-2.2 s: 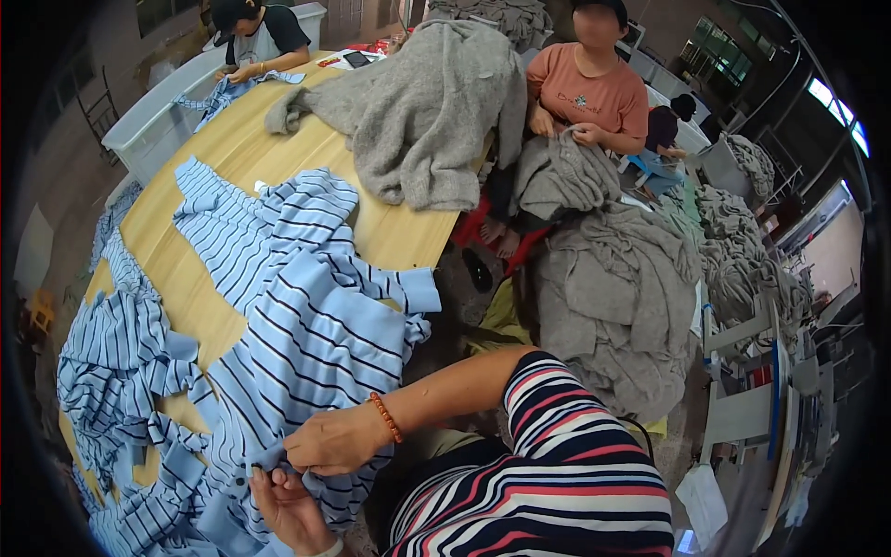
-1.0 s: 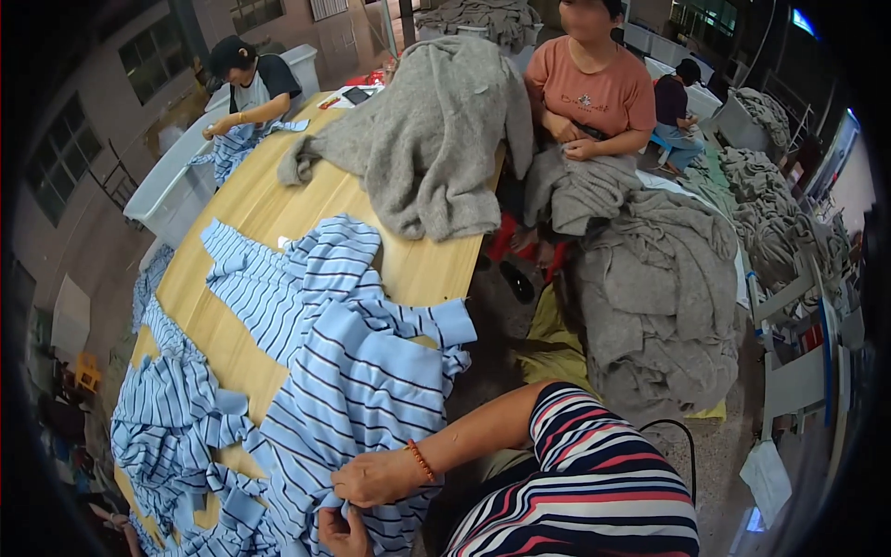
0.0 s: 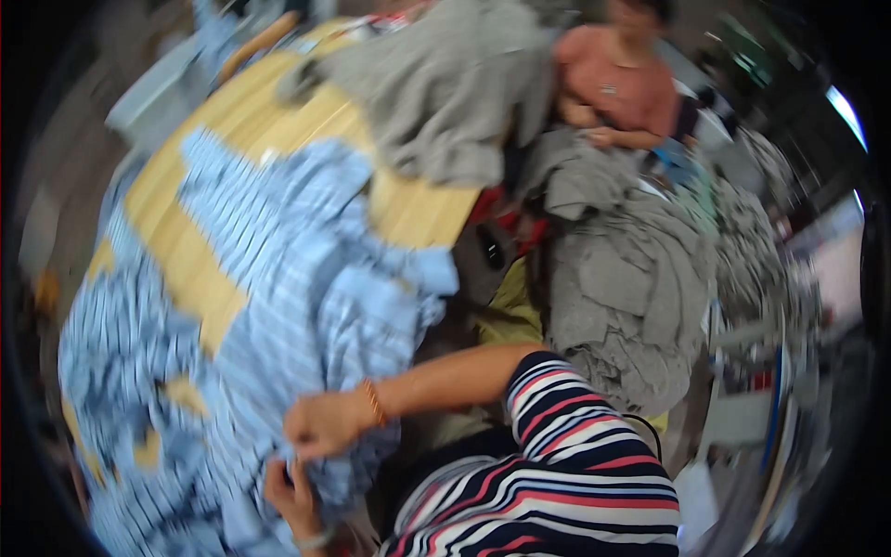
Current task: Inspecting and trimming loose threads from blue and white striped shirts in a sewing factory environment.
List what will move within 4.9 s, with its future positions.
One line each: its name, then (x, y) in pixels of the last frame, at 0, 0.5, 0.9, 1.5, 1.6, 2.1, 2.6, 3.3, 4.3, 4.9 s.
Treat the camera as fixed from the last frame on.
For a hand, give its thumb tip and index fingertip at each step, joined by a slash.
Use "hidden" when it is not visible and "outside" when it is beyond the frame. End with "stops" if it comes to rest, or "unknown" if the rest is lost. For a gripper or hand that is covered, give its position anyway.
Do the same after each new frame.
light blue striped button shirt: (313, 348) (287, 389) (310, 365) (324, 337) (323, 336) (332, 338) (333, 333) (327, 336) (310, 368) (306, 379)
left hand: (295, 460)/(292, 469) (324, 482)/(317, 478) (326, 479)/(314, 484) (283, 462)/(288, 461) (284, 473)/(297, 479) (286, 472)/(290, 466) (287, 459)/(298, 469) (306, 462)/(310, 468) (322, 488)/(320, 477) (339, 503)/(333, 493)
right hand: (305, 455)/(313, 443) (326, 477)/(308, 476) (334, 480)/(328, 475) (331, 475)/(324, 469) (328, 481)/(324, 474) (323, 482)/(320, 475) (317, 465)/(314, 457) (322, 464)/(322, 452) (326, 450)/(326, 437) (343, 496)/(338, 492)

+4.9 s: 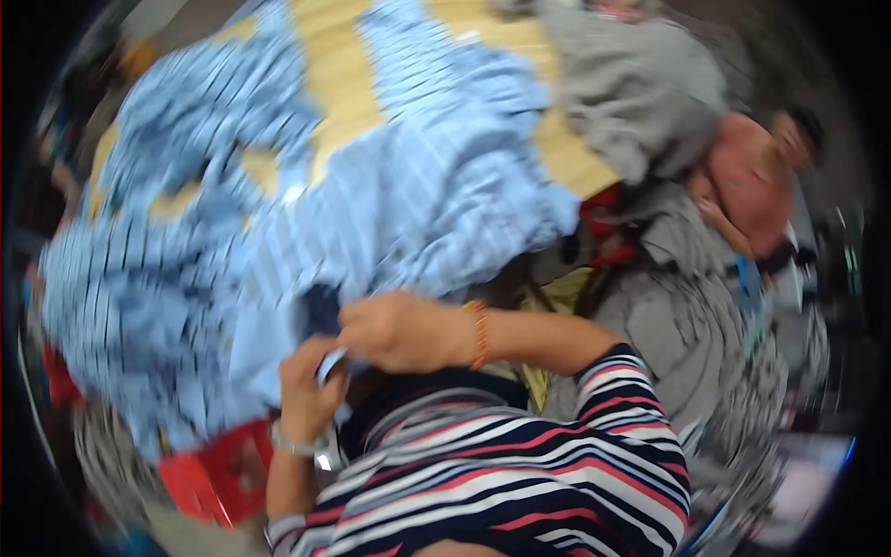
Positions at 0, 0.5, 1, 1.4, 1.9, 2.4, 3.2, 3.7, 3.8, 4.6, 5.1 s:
light blue striped button shirt: (390, 223) (417, 204) (419, 209) (418, 207) (419, 206) (406, 217) (358, 232) (357, 231) (360, 230) (364, 227) (369, 226)
left hand: (336, 365)/(337, 351) (281, 319)/(301, 304) (298, 325)/(300, 338) (296, 332)/(301, 327) (294, 326)/(297, 318) (312, 336)/(312, 335) (321, 327)/(328, 323) (323, 324)/(332, 324) (324, 324)/(332, 325) (318, 348)/(321, 344) (314, 350)/(318, 346)
right hand: (355, 354)/(353, 347) (349, 352)/(348, 344) (334, 350)/(332, 342) (330, 349)/(319, 335) (330, 336)/(329, 326) (345, 339)/(341, 332) (351, 326)/(342, 321) (346, 320)/(336, 316) (344, 318)/(335, 315) (349, 322)/(356, 312) (343, 347)/(317, 338)

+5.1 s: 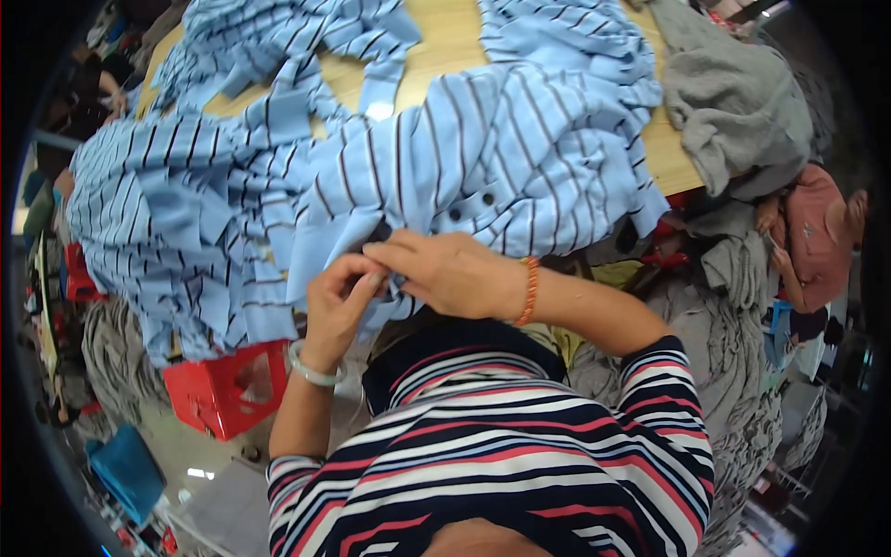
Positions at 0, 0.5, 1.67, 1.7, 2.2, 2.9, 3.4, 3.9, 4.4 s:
light blue striped button shirt: (473, 160) (490, 162) (483, 167) (467, 168) (462, 174) (502, 173) (518, 163) (505, 163) (472, 158)
left hand: (377, 277)/(381, 273) (373, 291)/(371, 281) (387, 302)/(385, 288) (388, 301)/(386, 287) (372, 260)/(379, 244) (342, 276)/(348, 277) (370, 275)/(367, 265) (372, 262)/(376, 259) (358, 259)/(362, 251)
right hand: (410, 281)/(386, 265) (385, 289)/(390, 280) (411, 313)/(410, 304) (416, 312)/(413, 304) (437, 324)/(429, 312) (384, 296)/(380, 281) (385, 269)/(380, 254) (409, 269)/(403, 261) (388, 258)/(387, 249)

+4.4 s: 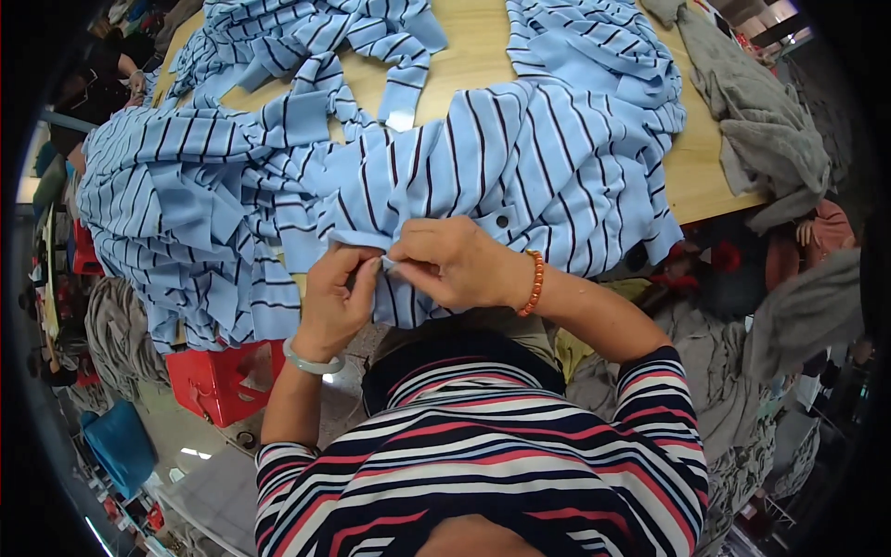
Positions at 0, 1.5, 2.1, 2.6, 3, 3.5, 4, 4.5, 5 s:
light blue striped button shirt: (494, 174) (485, 182) (492, 176) (483, 175) (504, 247) (644, 304) (665, 394) hidden hidden
light blue striped button shirt: hidden hidden hidden hidden hidden (462, 187) (462, 187) (462, 187) (465, 205)
left hand: (372, 265)/(377, 257) (373, 194)/(355, 177) (393, 197)/(372, 182) (354, 207)/(345, 199) (417, 299)/(383, 243) (628, 387)/(652, 356) (468, 262)/(468, 215) (406, 258)/(406, 209) (346, 237)/(362, 186)
right hand: (403, 268)/(402, 259) (680, 226)/(697, 203) (757, 235)/(758, 222) (564, 282)/(595, 217) (553, 214)/(568, 158) (639, 427)/(725, 313) (693, 410)/(701, 372) unknown

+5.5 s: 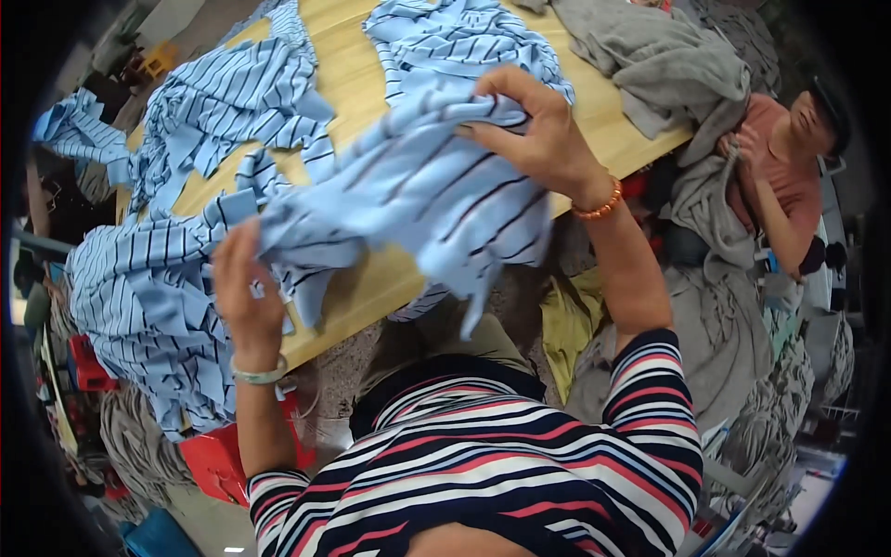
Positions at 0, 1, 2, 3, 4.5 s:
light blue striped button shirt: (418, 188) (446, 230) (425, 138) (395, 216) (399, 216)
left hand: (267, 267)/(259, 224) (376, 227)/(374, 209) unknown
right hand: (474, 134)/(479, 107) (467, 225)/(473, 223) (496, 72)/(511, 56) (550, 194)/(555, 165) (473, 239)/(462, 222)

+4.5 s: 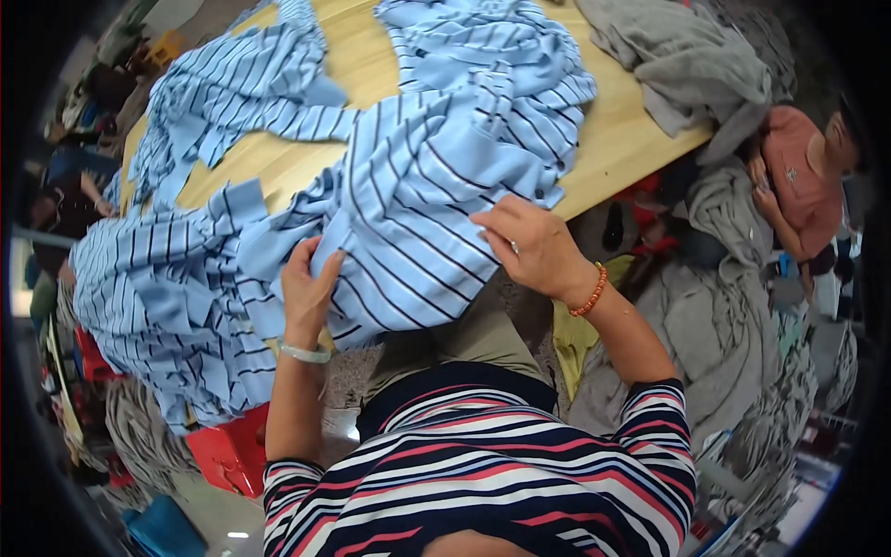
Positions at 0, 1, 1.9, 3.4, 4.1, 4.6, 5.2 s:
light blue striped button shirt: (411, 216) (459, 218) (436, 196) (467, 190) (481, 177) (473, 186) (466, 195)
left hand: (338, 253)/(327, 240) (288, 249)/(280, 232) (443, 274)/(435, 254) (431, 253)/(434, 254) (420, 257)/(417, 262) (427, 266)/(419, 268) (430, 266)/(419, 274)
right hand: (487, 242)/(476, 225) (704, 73)/(716, 53) (452, 253)/(441, 245) (454, 269)/(451, 260) (442, 263)/(437, 245) (442, 268)/(443, 255) (463, 262)/(449, 254)

